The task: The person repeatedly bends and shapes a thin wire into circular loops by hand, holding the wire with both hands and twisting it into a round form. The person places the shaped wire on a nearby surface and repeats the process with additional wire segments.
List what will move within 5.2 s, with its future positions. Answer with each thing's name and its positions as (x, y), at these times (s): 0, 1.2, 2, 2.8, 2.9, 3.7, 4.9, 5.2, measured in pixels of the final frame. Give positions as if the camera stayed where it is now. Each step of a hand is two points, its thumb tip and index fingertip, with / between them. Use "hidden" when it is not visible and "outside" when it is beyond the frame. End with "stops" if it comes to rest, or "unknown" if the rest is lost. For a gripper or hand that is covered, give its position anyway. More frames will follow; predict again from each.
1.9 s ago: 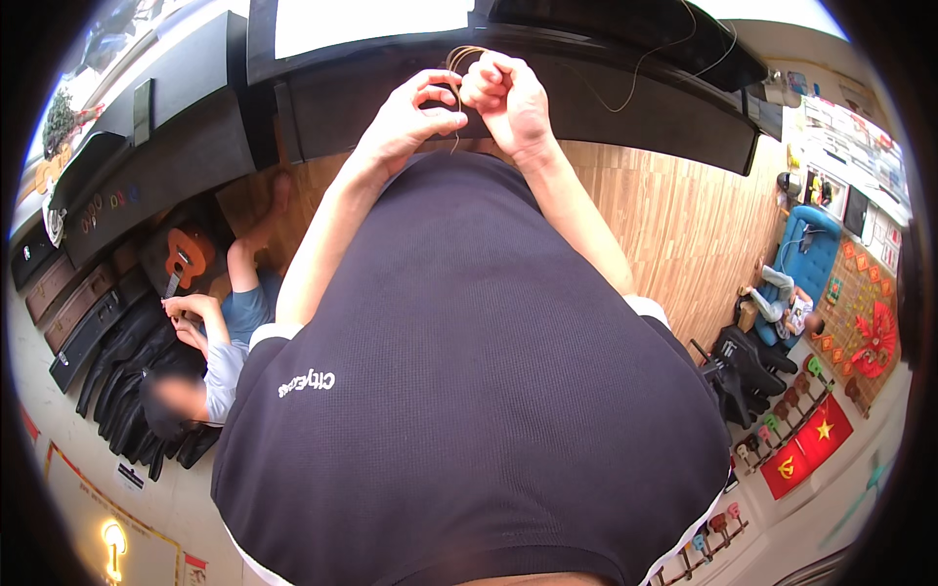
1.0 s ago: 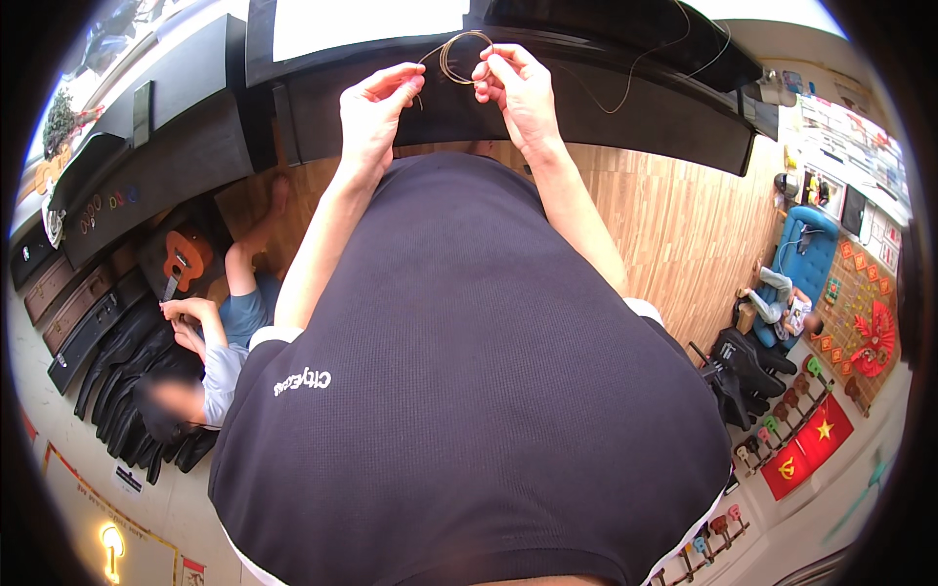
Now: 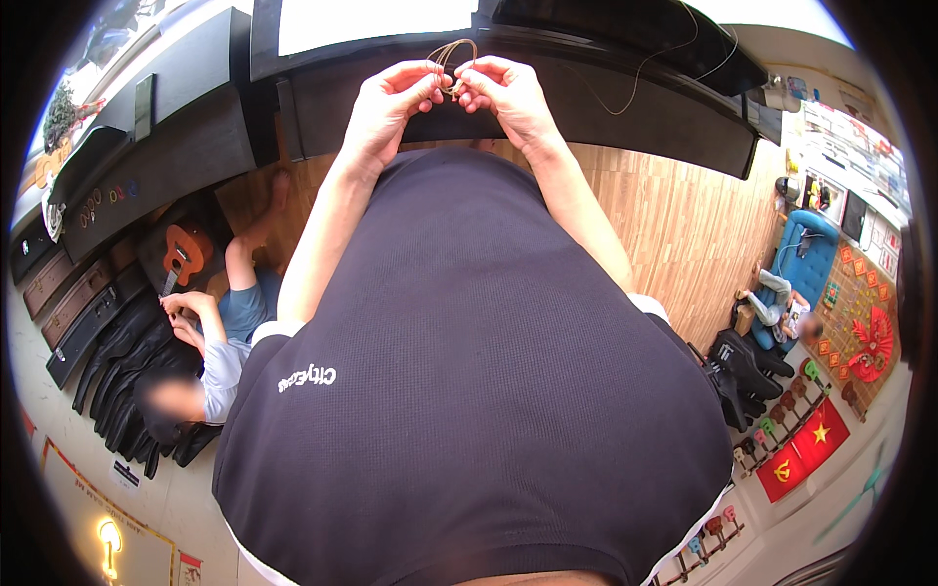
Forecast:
thin brass-colored wire: (454, 64) (471, 103) (471, 112) (473, 113) (473, 114) (473, 117) (458, 113) (414, 64)
left hand: (434, 79)/(439, 69) (440, 93)/(445, 85) (443, 80)/(452, 78) (449, 98)/(461, 92) (448, 98)/(462, 92) (452, 103)/(463, 100) (441, 103)/(444, 107) (386, 64)/(393, 66)
right hand: (465, 74)/(457, 75) (459, 91)/(453, 76) (460, 86)/(462, 85) (465, 84)/(465, 84) (465, 84)/(465, 84) (465, 83)/(467, 83) (457, 92)/(458, 83) (467, 91)/(467, 76)

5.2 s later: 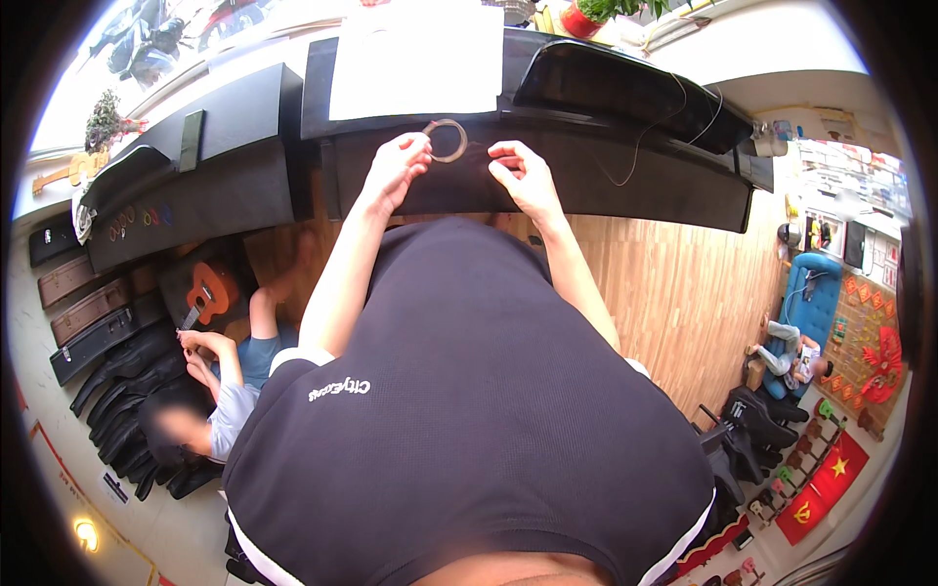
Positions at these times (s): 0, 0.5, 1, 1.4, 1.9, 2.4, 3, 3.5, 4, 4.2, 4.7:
thin copper-colored wire: (648, 127) (648, 127) (660, 125) (681, 124) (682, 111) (661, 149) (631, 220) (601, 259) (661, 190) (669, 228) (636, 204)
left hand: (422, 139)/(427, 141) (352, 72)/(359, 68) (462, 109)/(465, 105) (563, 153)/(566, 154) (624, 136)/(628, 133) (557, 121)/(563, 107) (463, 186)/(465, 177) (467, 231)/(467, 233) (568, 190)/(572, 183) (571, 173)/(579, 173) (559, 183)/(550, 187)
right hand: (491, 167)/(491, 153) (476, 181)/(474, 175) (596, 176)/(608, 170) (611, 169)/(603, 168) (614, 179)/(603, 184) (597, 182)/(595, 196) (621, 173)/(612, 183) (588, 216)/(601, 220) (613, 197)/(612, 217) (603, 197)/(603, 218) (584, 169)/(575, 183)

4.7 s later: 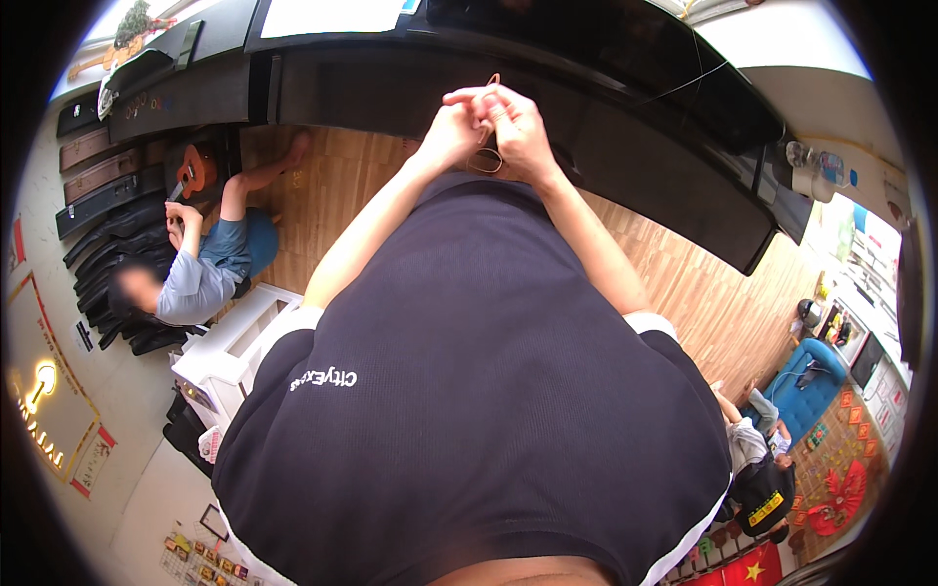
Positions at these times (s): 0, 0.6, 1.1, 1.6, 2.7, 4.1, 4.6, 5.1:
thin copper-colored wire: (488, 139) (495, 116) (453, 116) (472, 120) (496, 137) (467, 135) (485, 132) (507, 85)
left hand: (487, 122)/(481, 125) (485, 123)/(480, 122) (455, 104)/(455, 100) (470, 103)/(476, 96) (479, 122)/(480, 129) (413, 104)/(412, 100) (465, 147)/(467, 143) (484, 138)/(480, 116)
right hand: (483, 100)/(467, 114) (500, 100)/(497, 109) (474, 142)/(482, 164) (468, 150)/(460, 168) (494, 101)/(482, 87) (491, 154)/(510, 164) (509, 118)/(532, 153) (558, 87)/(564, 115)

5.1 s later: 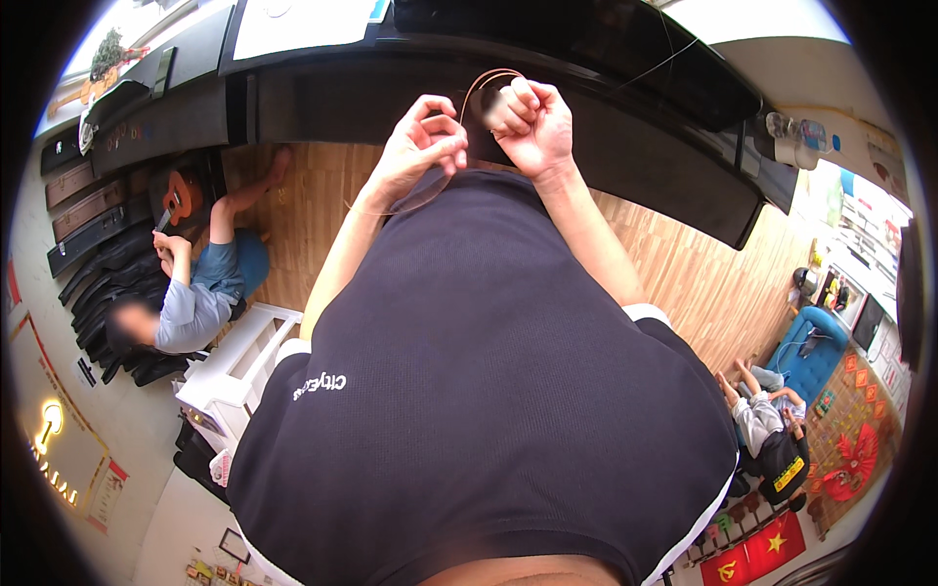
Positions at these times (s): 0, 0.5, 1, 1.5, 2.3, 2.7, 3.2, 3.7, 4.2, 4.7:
thin copper-colored wire: (481, 85) (494, 85) (496, 92) (489, 96) (444, 146) (465, 137) (464, 137) (463, 128) (469, 128) (474, 118)
left hand: (462, 140)/(457, 118) (450, 124)/(460, 114) (453, 125)/(462, 122) (458, 131)/(471, 129) (428, 133)/(438, 131) (435, 121)/(436, 120) (418, 117)/(420, 117) (434, 107)/(441, 105) (456, 117)/(465, 115) (475, 128)/(477, 108)
right hand: (531, 82)/(539, 110) (533, 78)/(532, 99) (470, 101)/(459, 99) (460, 109)/(450, 101) (453, 136)/(468, 156) (477, 121)/(501, 141) (478, 120)/(507, 139) (478, 114)/(507, 133) (482, 110)/(508, 130) (487, 101)/(507, 123)

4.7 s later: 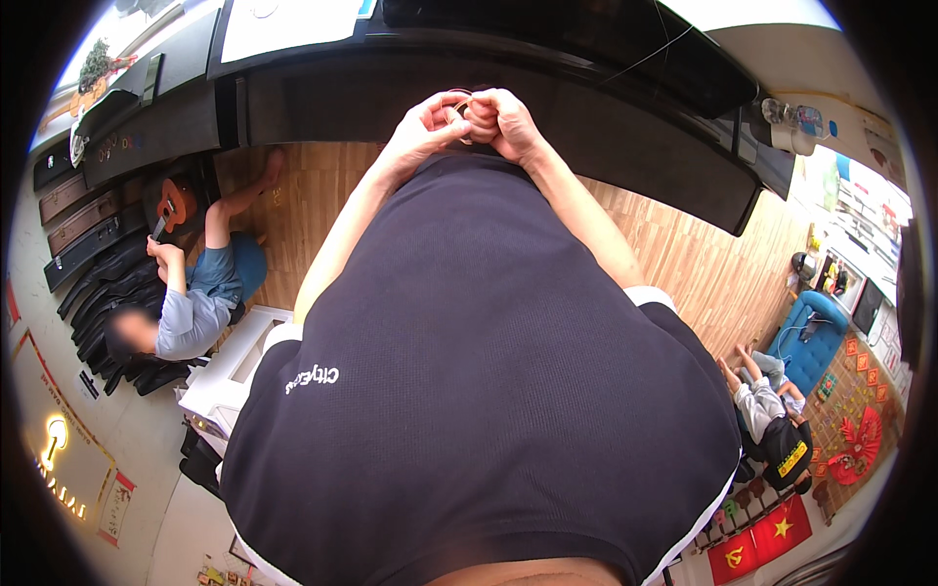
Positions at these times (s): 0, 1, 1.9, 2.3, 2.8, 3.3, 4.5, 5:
left hand: (468, 121)/(469, 100) (436, 96)/(446, 91) (440, 101)/(444, 96) (443, 97)/(447, 91) (461, 114)/(470, 95) (467, 133)/(470, 101) (429, 103)/(431, 95) (444, 122)/(447, 116)
right hand: (478, 94)/(500, 115) (499, 83)/(511, 106) (488, 88)/(510, 105) (480, 95)/(505, 109) (484, 89)/(504, 105) (486, 87)/(502, 108) (480, 89)/(496, 110) (478, 89)/(497, 110)

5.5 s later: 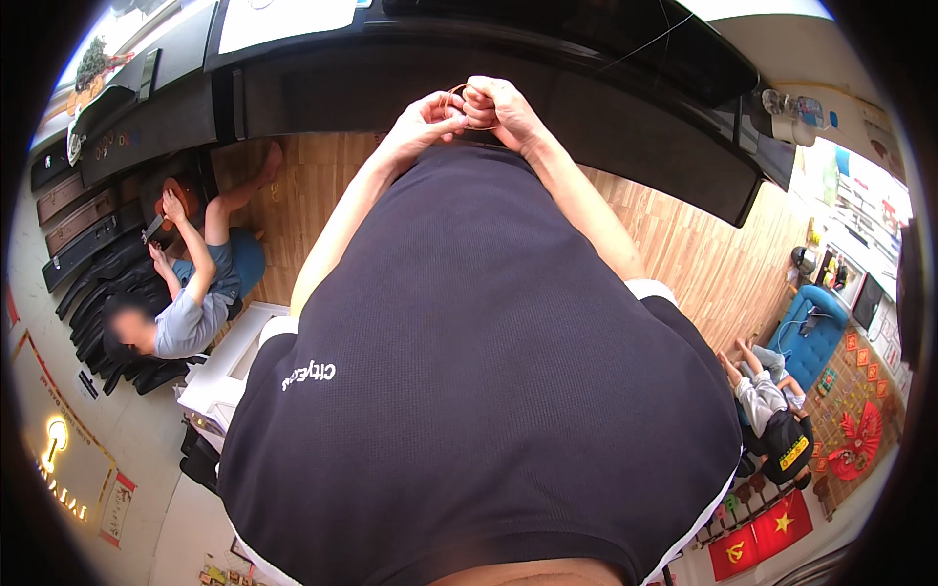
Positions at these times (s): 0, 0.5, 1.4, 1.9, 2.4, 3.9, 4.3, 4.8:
thin copper-colored wire: (462, 103) (454, 108) (457, 84) (455, 84) (446, 83) (439, 91) (453, 81) (448, 78)
left hand: (465, 119)/(466, 106) (451, 117)/(450, 104) (439, 106)/(443, 97) (430, 94)/(433, 85) (432, 94)/(428, 81) (439, 110)/(438, 95) (440, 115)/(439, 96) (432, 105)/(432, 94)
right hand: (474, 83)/(490, 103) (458, 88)/(462, 107) (479, 69)/(469, 79) (480, 74)/(477, 75) (471, 81)/(468, 83) (458, 97)/(458, 96) (476, 78)/(473, 78) (471, 76)/(468, 75)

